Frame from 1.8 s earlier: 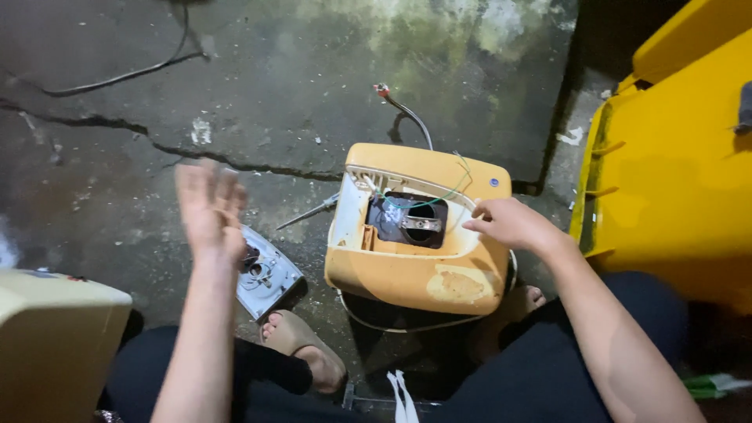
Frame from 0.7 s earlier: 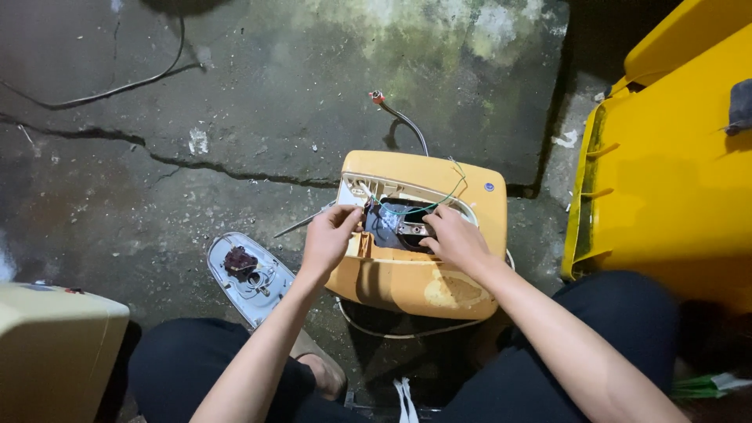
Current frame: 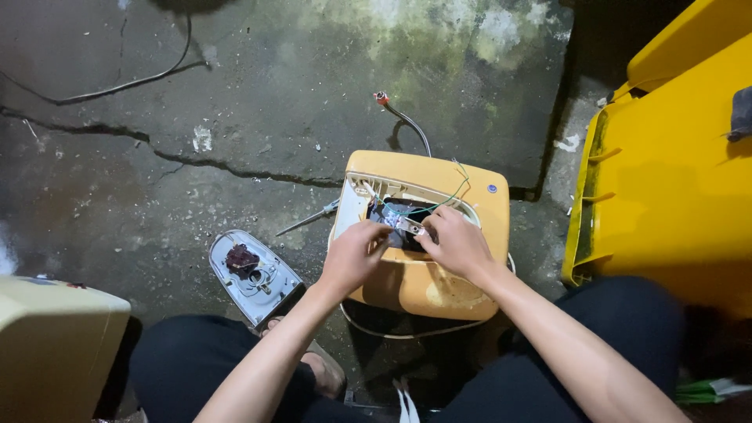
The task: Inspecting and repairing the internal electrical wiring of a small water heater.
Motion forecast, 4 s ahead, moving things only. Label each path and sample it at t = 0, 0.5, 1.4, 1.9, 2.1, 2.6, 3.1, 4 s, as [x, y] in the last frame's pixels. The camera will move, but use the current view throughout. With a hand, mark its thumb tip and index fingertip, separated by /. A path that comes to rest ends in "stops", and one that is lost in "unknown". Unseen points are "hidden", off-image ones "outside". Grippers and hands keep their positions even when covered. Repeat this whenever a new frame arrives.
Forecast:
small metal bracket: [410, 226] [407, 242] [405, 245] [401, 249] [404, 251] [391, 248] [385, 249] [261, 306]
left hand: [386, 244]/[390, 231] [400, 245]/[396, 244] [404, 249]/[395, 253] [331, 231]/[333, 233] [269, 262]/[269, 271] [339, 257]/[341, 223] [375, 263]/[376, 236] [261, 311]/[251, 315]
right hand: [424, 235]/[426, 229] [409, 253]/[420, 243] [411, 257]/[420, 252] [405, 260]/[419, 252] [408, 262]/[420, 255] [393, 257]/[399, 247] [395, 256]/[394, 247] [418, 237]/[435, 212]

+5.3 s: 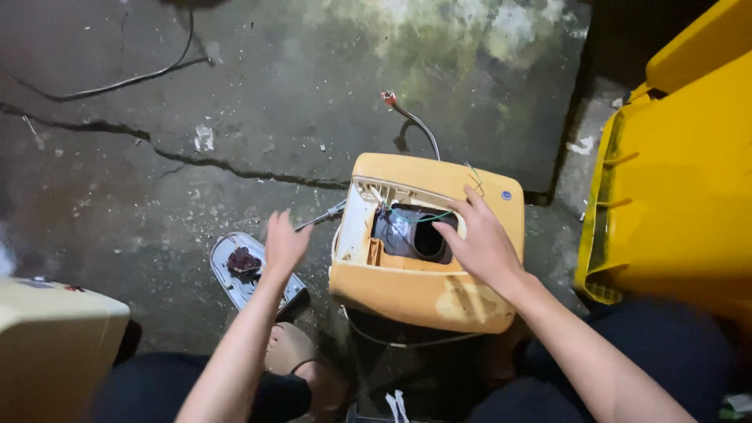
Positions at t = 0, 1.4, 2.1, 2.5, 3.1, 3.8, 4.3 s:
black inner tank with round opening and green wire: [416, 234] [423, 234] [414, 240] [414, 241] [403, 242] [385, 245] [394, 250]
yellow-orange water heater casing: [429, 242] [428, 241] [427, 248] [425, 250] [414, 249] [402, 251] [411, 256]
left hand: [311, 227]/[287, 214] [406, 242]/[410, 216] [371, 193]/[375, 175] [389, 212]/[391, 201] [421, 252]/[419, 247] [419, 254]/[412, 249] [415, 256]/[409, 248]
right hand: [436, 226]/[447, 205] [437, 224]/[427, 205] [446, 246]/[442, 244] [453, 232]/[445, 222] [479, 207]/[473, 200] stops

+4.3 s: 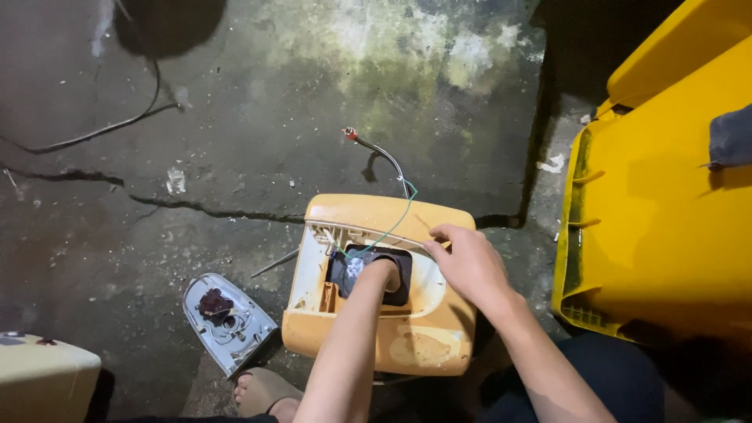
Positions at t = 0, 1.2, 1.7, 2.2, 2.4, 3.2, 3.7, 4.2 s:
black inner tank with round opening and green wire: [371, 274] [356, 277] [342, 282] [359, 276] [372, 269] [365, 271] [363, 274] [364, 278]
yellow-orange water heater casing: [382, 283] [366, 280] [354, 275] [369, 272] [386, 273] [377, 285] stops
left hand: [393, 278]/[389, 270] [397, 262]/[403, 263] [401, 270]/[404, 270] [405, 261]/[404, 260] [399, 274]/[397, 269] [388, 284]/[385, 270] stops
right hand: [434, 244]/[432, 235] [414, 238]/[415, 231] [400, 219]/[402, 216] [441, 222]/[440, 222] [471, 225]/[469, 220] [454, 250]/[453, 244] [444, 248]/[446, 242] [442, 246]/[443, 240]

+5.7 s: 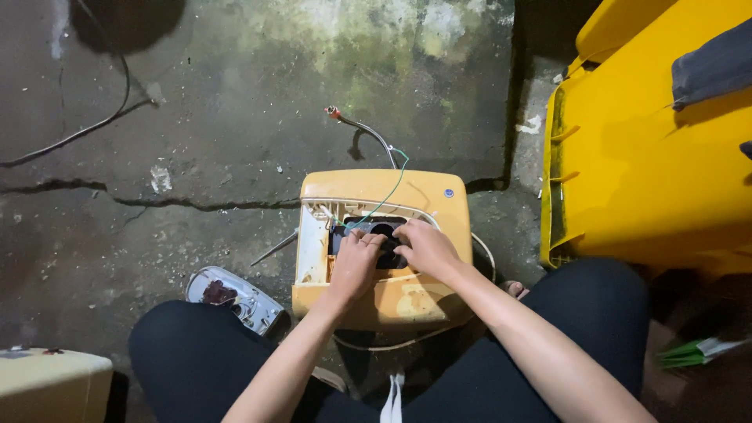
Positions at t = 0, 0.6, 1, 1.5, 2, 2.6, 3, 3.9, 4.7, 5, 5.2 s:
left hand: [382, 254]/[386, 239] [381, 248]/[383, 247] [380, 246]/[381, 249] [374, 268]/[385, 250] [372, 260]/[380, 236] [383, 253]/[378, 239] stops
right hand: [398, 251]/[398, 236] [393, 252]/[391, 236] [416, 224]/[413, 215] [392, 244]/[384, 231] [393, 257]/[387, 245] [390, 248]/[389, 242] [393, 249]/[392, 247] [389, 261]/[393, 253] [389, 263]/[391, 262] [389, 263]/[389, 260] [388, 258]/[390, 254]

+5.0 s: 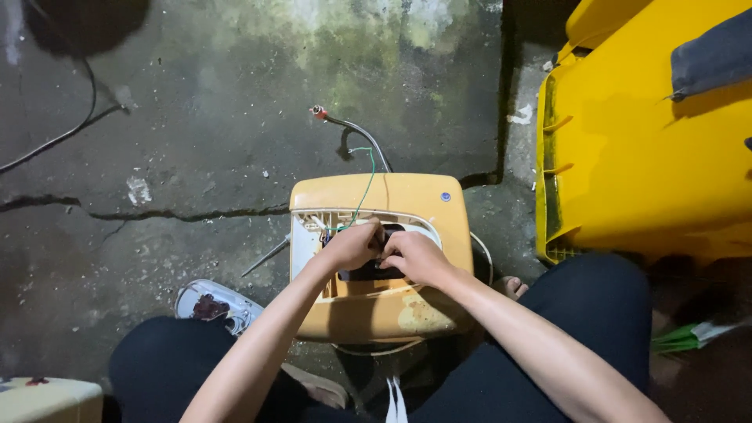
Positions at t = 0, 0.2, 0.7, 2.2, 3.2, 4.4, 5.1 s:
right hand: [387, 265]/[386, 263] [385, 260]/[387, 256] [382, 259]/[383, 252] [388, 252]/[377, 242] [387, 249]/[383, 236] [391, 241]/[387, 231] [386, 263]/[387, 247]

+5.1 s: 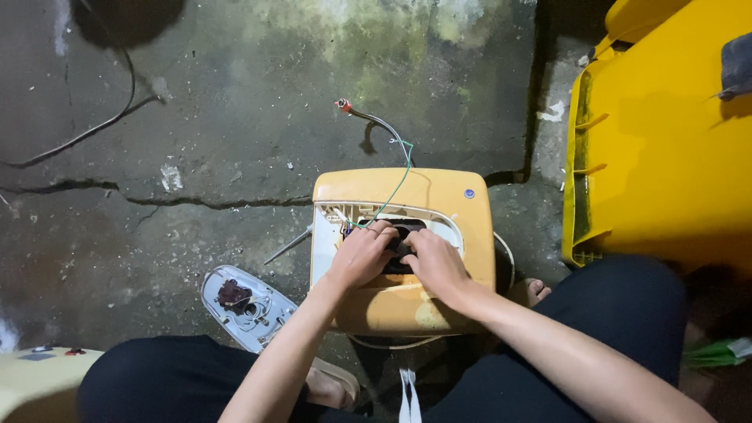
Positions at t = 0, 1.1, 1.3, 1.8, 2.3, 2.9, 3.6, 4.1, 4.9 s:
left hand: [388, 256]/[393, 235] [394, 252]/[395, 236] [397, 250]/[396, 235] [398, 253]/[393, 243] [399, 252]/[391, 246] [391, 246]/[391, 232] stops

